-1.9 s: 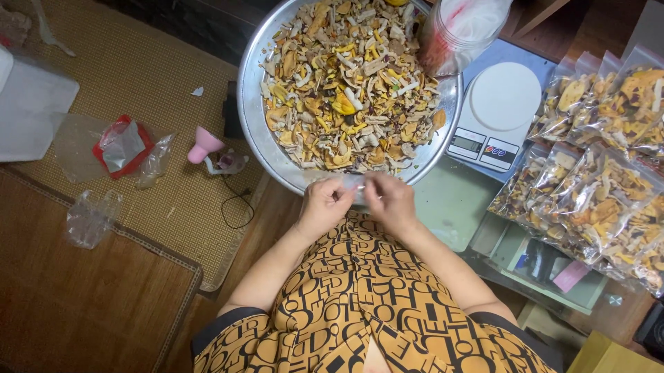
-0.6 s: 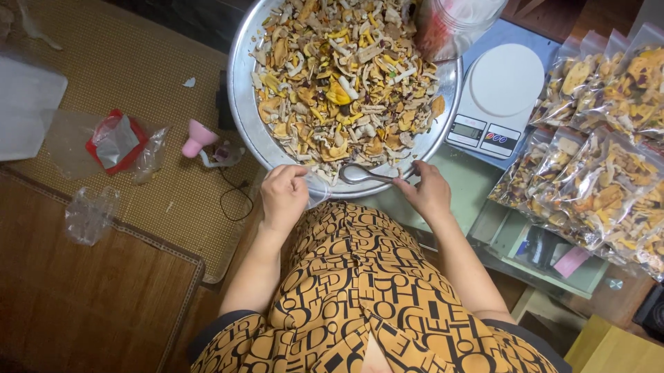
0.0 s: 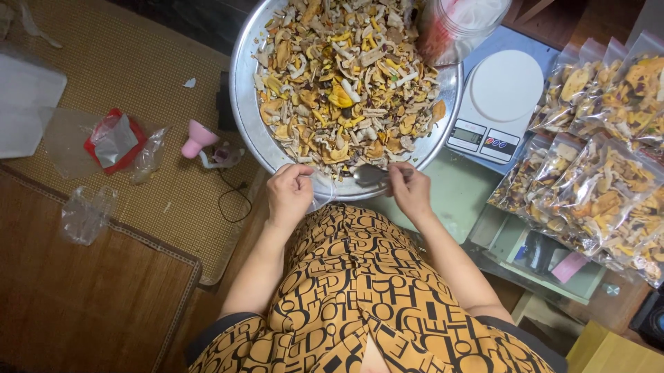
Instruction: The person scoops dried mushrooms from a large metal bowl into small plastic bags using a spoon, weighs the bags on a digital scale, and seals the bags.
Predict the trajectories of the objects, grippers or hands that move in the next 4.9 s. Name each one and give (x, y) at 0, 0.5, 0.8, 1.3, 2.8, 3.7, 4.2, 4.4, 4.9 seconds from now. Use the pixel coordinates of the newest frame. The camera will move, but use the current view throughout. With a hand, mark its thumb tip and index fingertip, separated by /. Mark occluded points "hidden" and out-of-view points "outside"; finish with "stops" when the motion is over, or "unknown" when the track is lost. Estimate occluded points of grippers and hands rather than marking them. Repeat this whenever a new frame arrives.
metal spoon: (386, 176) (381, 166) (370, 157) (393, 144) (390, 151) (383, 155) (376, 135) (365, 128) (374, 117)
small clear zip bag: (322, 191) (323, 192) (325, 187) (339, 171) (337, 175) (346, 171) (322, 178) (312, 177) (313, 177)
left hand: (302, 178)/(313, 175) (303, 178)/(315, 175) (307, 178)/(317, 172) (324, 161)/(331, 151) (320, 164)/(328, 154) (331, 160)/(337, 147) (308, 165)/(311, 150) (297, 168)/(299, 151) (298, 169)/(298, 150)
right hand: (390, 169)/(384, 168) (397, 154)/(389, 162) (390, 147)/(384, 147) (410, 137)/(402, 136) (410, 143)/(405, 143) (384, 151)/(378, 148) (390, 129)/(384, 128) (381, 124)/(376, 122) (389, 115)/(384, 111)

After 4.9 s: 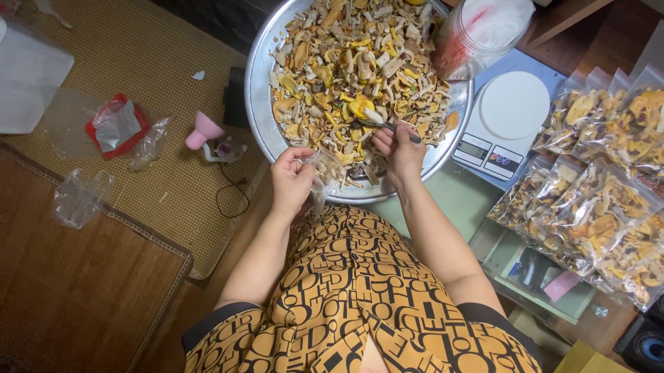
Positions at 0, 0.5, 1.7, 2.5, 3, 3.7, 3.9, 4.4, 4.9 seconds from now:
metal spoon: (387, 126) (407, 149) (384, 171) (406, 149) (394, 166) (450, 143) (438, 151) (427, 150) (400, 162)
small clear zip bag: (324, 178) (335, 177) (346, 176) (354, 174) (353, 175) (351, 172) (352, 172) (353, 171) (358, 178)
left hand: (309, 169)/(312, 150) (323, 162)/(326, 146) (330, 167)/(335, 154) (339, 161)/(344, 148) (334, 162)/(340, 147) (334, 164)/(338, 150) (336, 164)/(340, 150) (337, 164)/(341, 149) (342, 163)/(346, 150)
right hand: (402, 125)/(397, 122) (423, 144)/(417, 141) (410, 158)/(408, 161) (423, 143)/(417, 142) (402, 174)/(399, 167) (451, 146)/(449, 142) (443, 149)/(440, 147) (440, 149)/(433, 146) (417, 157)/(410, 155)

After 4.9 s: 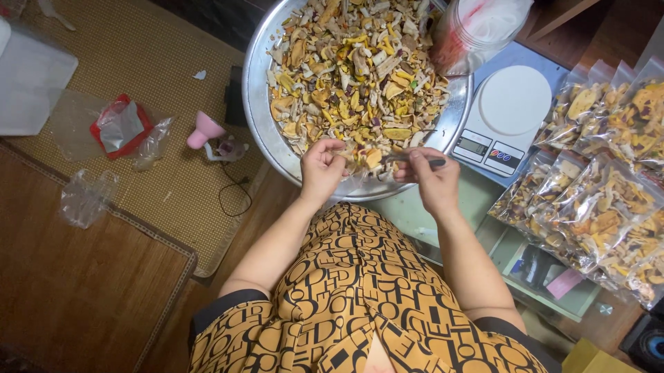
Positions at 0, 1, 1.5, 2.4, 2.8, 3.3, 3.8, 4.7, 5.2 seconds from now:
metal spoon: (397, 157) (444, 137) (418, 146) (400, 126) (406, 112) (403, 152) (416, 158) (393, 166) (416, 135)
small clear zip bag: (356, 174) (326, 170) (331, 170) (338, 171) (340, 170) (353, 173) (347, 173) (344, 170) (349, 167)
left hand: (339, 159)/(343, 146) (306, 162)/(311, 144) (312, 163)/(316, 146) (318, 163)/(323, 147) (322, 164)/(325, 148) (334, 159)/(337, 144) (328, 163)/(333, 147) (326, 161)/(329, 145) (330, 157)/(334, 142)
right hand: (415, 152)/(408, 150) (453, 141)/(449, 135) (431, 146)/(425, 143) (418, 121)/(413, 121) (419, 107)/(413, 105) (410, 146)/(404, 144) (432, 161)/(426, 156) (418, 149)/(412, 148) (433, 128)/(426, 128)

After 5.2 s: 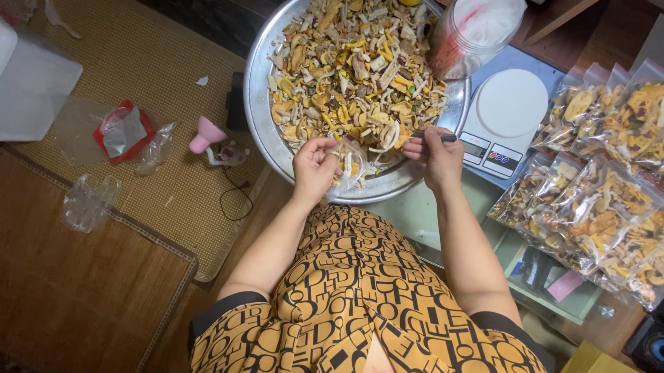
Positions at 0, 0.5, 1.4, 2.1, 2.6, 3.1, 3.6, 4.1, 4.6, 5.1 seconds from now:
metal spoon: (415, 136) (412, 147) (407, 168) (401, 166) stops
small clear zip bag: (349, 168) (352, 172) (330, 165) (416, 176) (514, 118) (509, 109) (509, 109) (500, 124) (373, 190) (359, 194)
left hand: (330, 158)/(334, 144) (340, 158)/(345, 144) (313, 159)/(313, 132) (415, 176)/(434, 151) (377, 179)/(383, 159) (350, 188)/(352, 169) (345, 184)/(348, 168) (343, 177)/(346, 163) (360, 172)/(381, 159) (332, 187)/(355, 172)
right hand: (431, 129)/(425, 129) (361, 161)/(361, 157) (413, 165)/(409, 170) (428, 179)/(426, 166) (528, 146)/(538, 138) (489, 162)/(496, 155) (510, 139)/(502, 144) (512, 143)/(516, 141) (406, 190)/(405, 185) (398, 204)/(398, 198)

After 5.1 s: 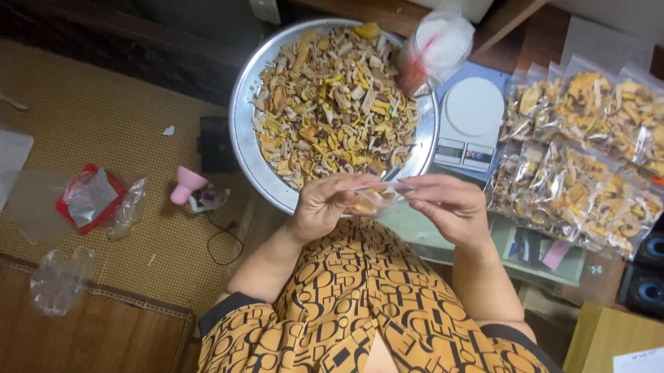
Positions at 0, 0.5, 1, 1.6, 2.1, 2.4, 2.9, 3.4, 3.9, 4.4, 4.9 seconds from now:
small clear zip bag: (371, 200) (369, 214) (368, 215) (368, 210) (367, 195) (349, 176) (350, 178) (359, 179) (354, 169) (347, 163) (370, 174)
left hand: (350, 197)/(367, 180) (359, 192)/(368, 176) (356, 196)/(361, 193) (371, 198)/(371, 196) (346, 177)/(352, 174) (350, 172)/(342, 153) (351, 174)/(343, 156) (363, 185)/(354, 157) (358, 181)/(350, 158) (351, 189)/(344, 164) (351, 182)/(350, 173)
right hand: (407, 202)/(407, 197) (397, 194)/(397, 189) (399, 201)/(406, 176) (374, 203)/(381, 171) (369, 201)/(392, 144) (363, 203)/(366, 176) (359, 206)/(363, 196) (365, 187)/(370, 175) (364, 200)/(369, 182) (365, 185)/(365, 177) (387, 196)/(383, 191)

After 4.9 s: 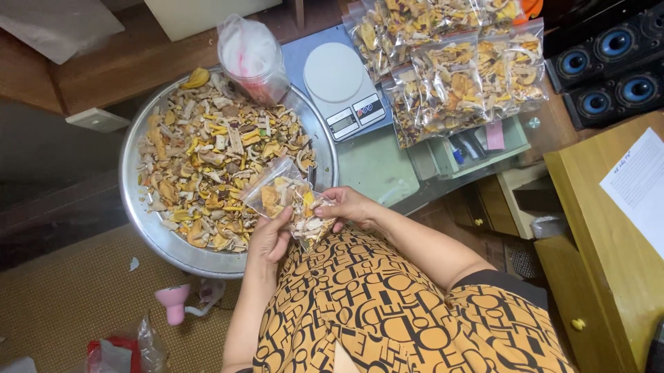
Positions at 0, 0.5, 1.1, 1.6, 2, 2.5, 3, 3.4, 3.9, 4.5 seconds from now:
small clear zip bag: (292, 203) (387, 146) (518, 59) (528, 69) stops
small clear zip bag: hidden hidden hidden hidden hidden hidden (257, 67) (251, 68) (220, 167) (247, 249)
left hand: (286, 216)/(283, 208) (258, 208)/(265, 198) (238, 214)/(246, 203) (243, 214)/(251, 204) (232, 224)/(234, 216) (235, 253)/(235, 248) (251, 268)/(253, 262) (253, 272)/(254, 266) (253, 255)/(261, 242) (244, 265)/(253, 271)
right hand: (315, 213)/(316, 206) (409, 159)/(411, 149) (534, 74)/(531, 78) (541, 71)/(546, 81) (469, 121)/(480, 113) (284, 82)/(283, 80) (254, 37)/(238, 25) (242, 24)/(236, 23) (247, 168)/(252, 176) (276, 214)/(276, 198)

